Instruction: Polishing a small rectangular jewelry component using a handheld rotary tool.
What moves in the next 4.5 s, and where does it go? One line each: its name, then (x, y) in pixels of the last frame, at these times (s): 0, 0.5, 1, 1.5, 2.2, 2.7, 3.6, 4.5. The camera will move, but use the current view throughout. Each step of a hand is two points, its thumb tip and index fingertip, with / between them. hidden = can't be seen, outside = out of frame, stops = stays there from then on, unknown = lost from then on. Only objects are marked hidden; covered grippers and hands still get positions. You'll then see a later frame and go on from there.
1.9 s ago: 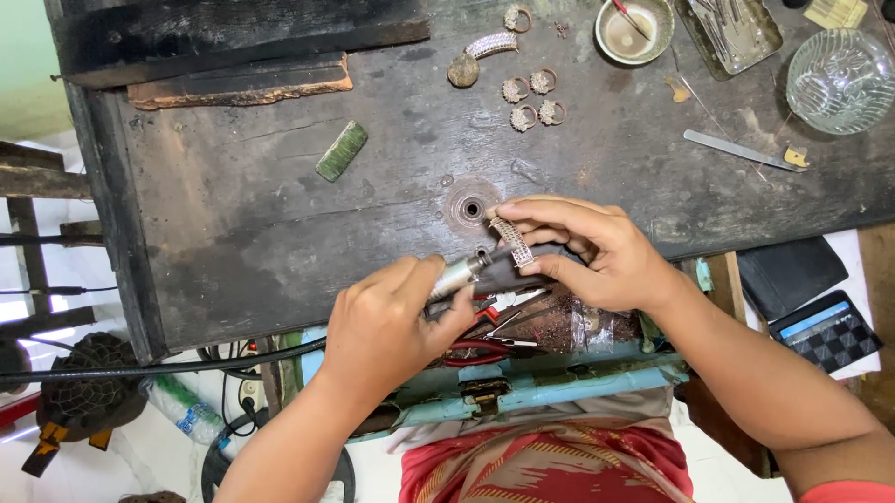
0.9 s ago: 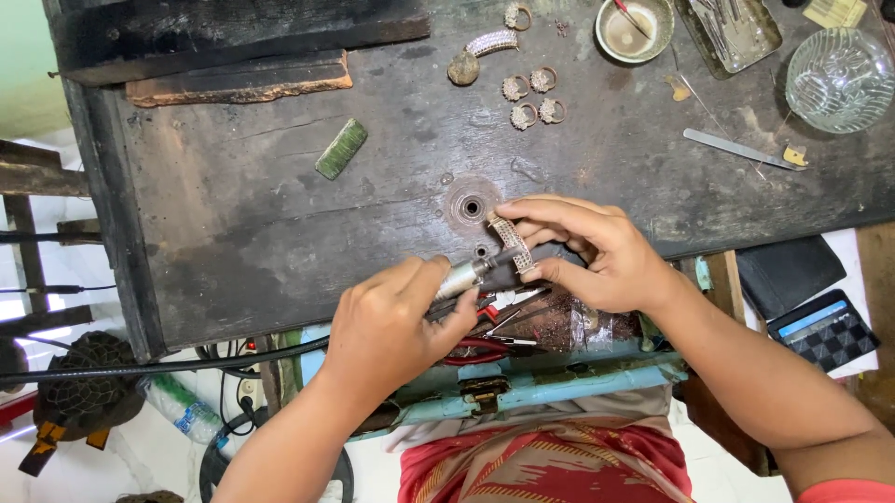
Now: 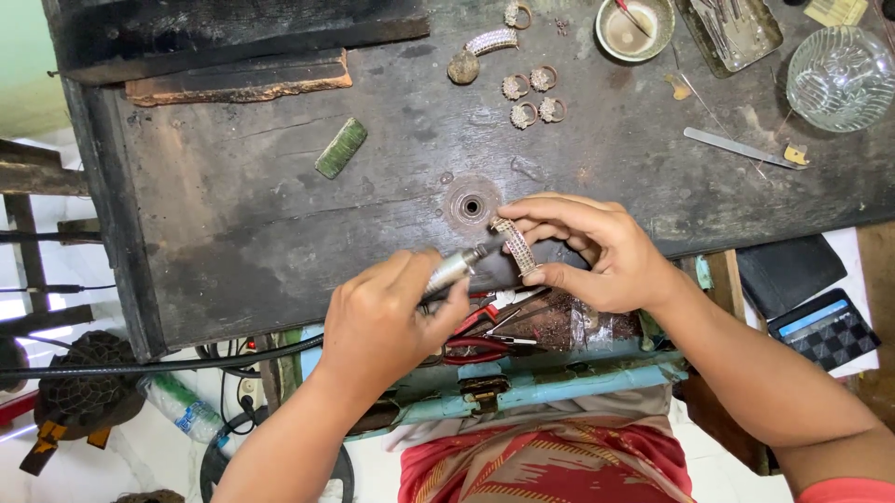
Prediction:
curved rectangular studded jewelry piece: (517, 247) (520, 248) (519, 250) (518, 248) (520, 247) (518, 249) (520, 243) (532, 228)
right hand: (528, 274)/(514, 213) (528, 276)/(514, 213) (528, 282)/(514, 218) (528, 280)/(515, 214) (524, 283)/(514, 213) (525, 279)/(513, 215) (531, 281)/(520, 201) (540, 258)/(517, 203)

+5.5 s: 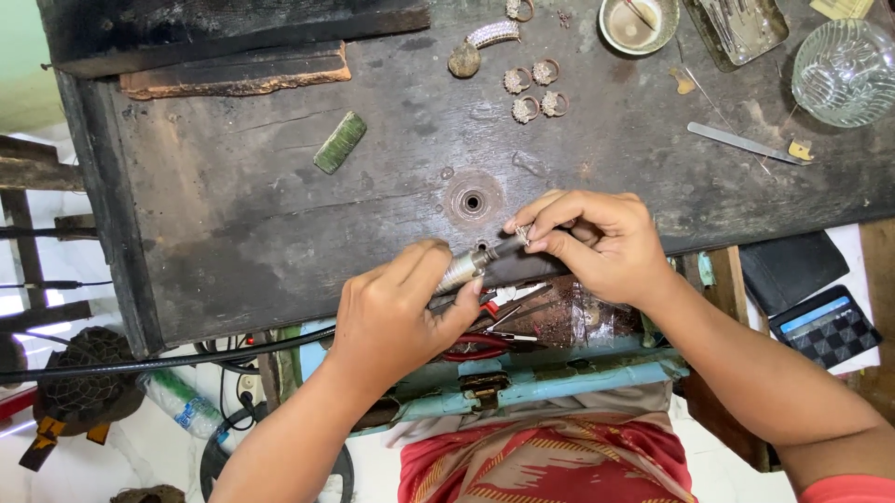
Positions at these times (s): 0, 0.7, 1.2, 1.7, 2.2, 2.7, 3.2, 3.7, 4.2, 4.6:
right hand: (517, 233)/(526, 241) (524, 237)/(534, 244) (525, 238)/(533, 251) (531, 238)/(539, 251) (533, 240)/(535, 248) (535, 247)/(526, 222) (530, 246)/(531, 243) stops

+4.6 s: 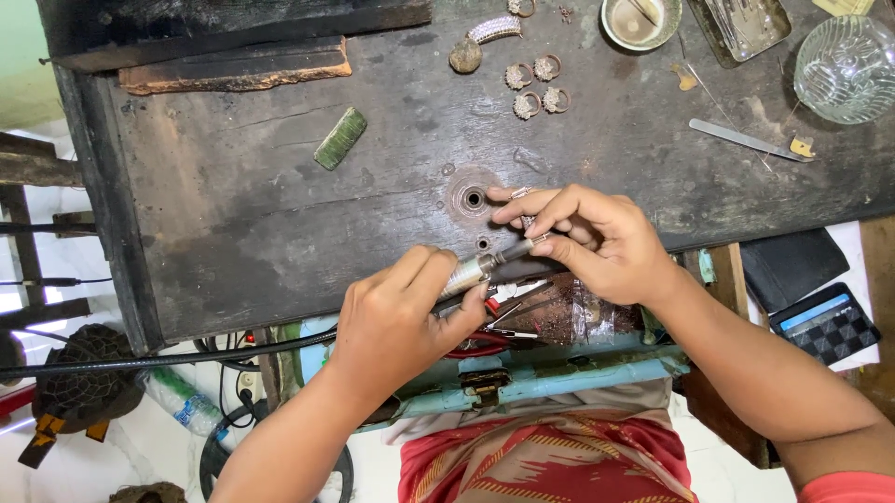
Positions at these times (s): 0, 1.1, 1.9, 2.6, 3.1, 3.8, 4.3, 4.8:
silver rotary tool handpiece: (459, 278) (459, 278) (459, 276) (454, 274) (435, 250) (438, 251) (448, 255) (449, 256)
left hand: (477, 285)/(455, 272) (476, 288)/(455, 273) (478, 284)/(454, 274) (473, 281)/(449, 271) (455, 257)/(434, 244) (457, 258)/(435, 241) (467, 263)/(443, 243) (468, 266)/(446, 243)
right hand: (526, 244)/(526, 238) (528, 245)/(526, 239) (526, 245)/(526, 239) (528, 242)/(525, 232) (534, 250)/(523, 226) (531, 261)/(524, 188) (536, 227)/(541, 197) (522, 233)/(526, 211)

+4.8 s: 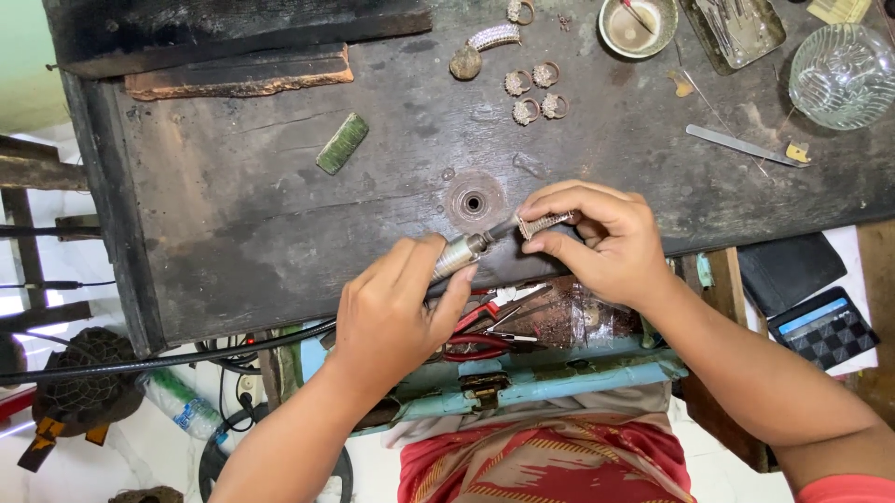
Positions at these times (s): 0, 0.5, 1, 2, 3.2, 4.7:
silver rotary tool handpiece: (449, 260) (462, 278) (457, 273) (463, 274) (457, 271) (455, 269)
left hand: (468, 269)/(447, 247) (483, 286)/(461, 264) (479, 281)/(455, 261) (483, 283)/(459, 264) (474, 281)/(450, 261) (473, 277)/(449, 260)
right hand: (521, 237)/(526, 215) (517, 240)/(524, 227) (523, 242)/(530, 230) (521, 240)/(541, 230) (520, 240)/(540, 232) (517, 247)/(530, 240)

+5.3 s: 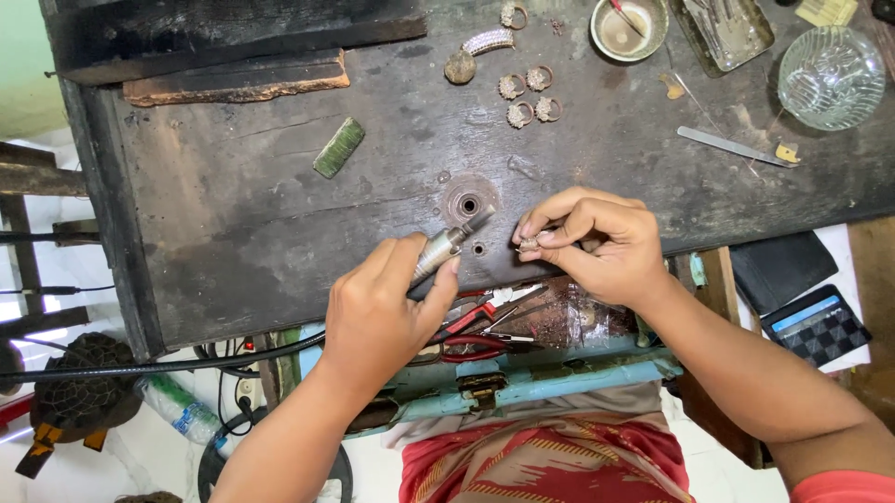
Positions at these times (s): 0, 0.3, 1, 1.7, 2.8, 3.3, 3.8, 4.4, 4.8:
silver rotary tool handpiece: (431, 257) (433, 253) (434, 255) (376, 209) (301, 169) (286, 179) (290, 186) stops
curved rectangular studded jewelry piece: (533, 245) (541, 247) (545, 249) (556, 209) (529, 206) (517, 227) (514, 242) stops
green polishing compound block: (338, 147) (338, 147) (338, 147) (338, 147) (338, 147) (344, 148) (431, 208) (524, 261) (479, 238)
left hand: (451, 262)/(431, 250) (451, 262)/(431, 250) (453, 261)/(435, 249) (381, 220)/(366, 195) (305, 189)/(286, 163) (349, 177)/(328, 152) (426, 224)/(422, 228) (503, 273)/(521, 262) (453, 249)/(478, 242)
right hand: (521, 247)/(542, 252) (525, 255)/(549, 263) (524, 256)/(542, 239) (528, 229)/(547, 181) (521, 243)/(530, 177) (504, 262)/(516, 197) (515, 267)/(513, 220) (519, 269)/(512, 229) (513, 266)/(512, 230)

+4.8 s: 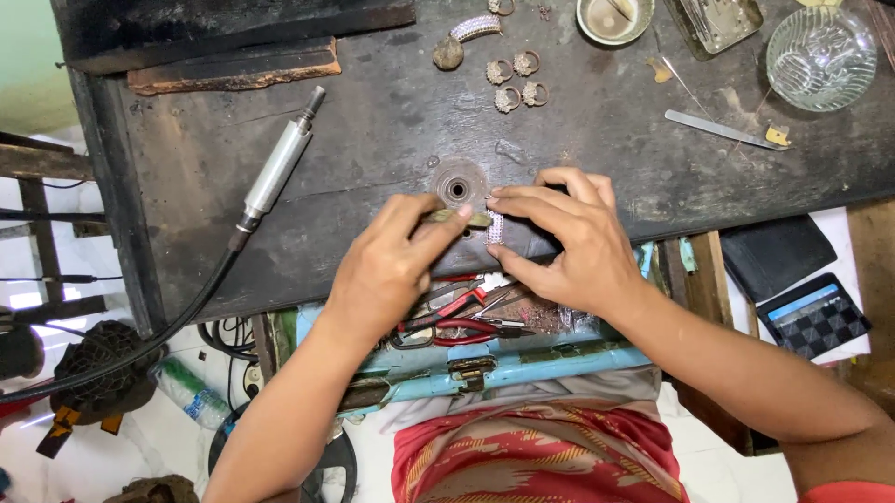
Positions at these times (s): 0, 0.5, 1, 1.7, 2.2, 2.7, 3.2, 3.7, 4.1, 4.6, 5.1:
green polishing compound block: (460, 218) (483, 237) (431, 194) (452, 223) (459, 226) (491, 224) (517, 239) (461, 218) (455, 222) (468, 222) (507, 231)
left hand: (437, 230)/(462, 223) (471, 254)/(487, 244) (412, 208)/(432, 190) (418, 245)/(452, 232) (427, 246)/(460, 237) (469, 239)/(487, 236) (485, 240)/(499, 253) (435, 235)/(458, 232) (434, 233)/(445, 242) (446, 234)/(455, 243) (480, 240)/(487, 256)
right hand: (497, 247)/(495, 211) (498, 249)/(496, 211) (502, 233)/(503, 215) (503, 232)/(507, 215) (505, 231)/(507, 214) (505, 234)/(509, 215) (506, 228)/(510, 216) (504, 234)/(508, 215) (502, 232)/(509, 215) (503, 232)/(508, 215) (511, 229)/(510, 216)

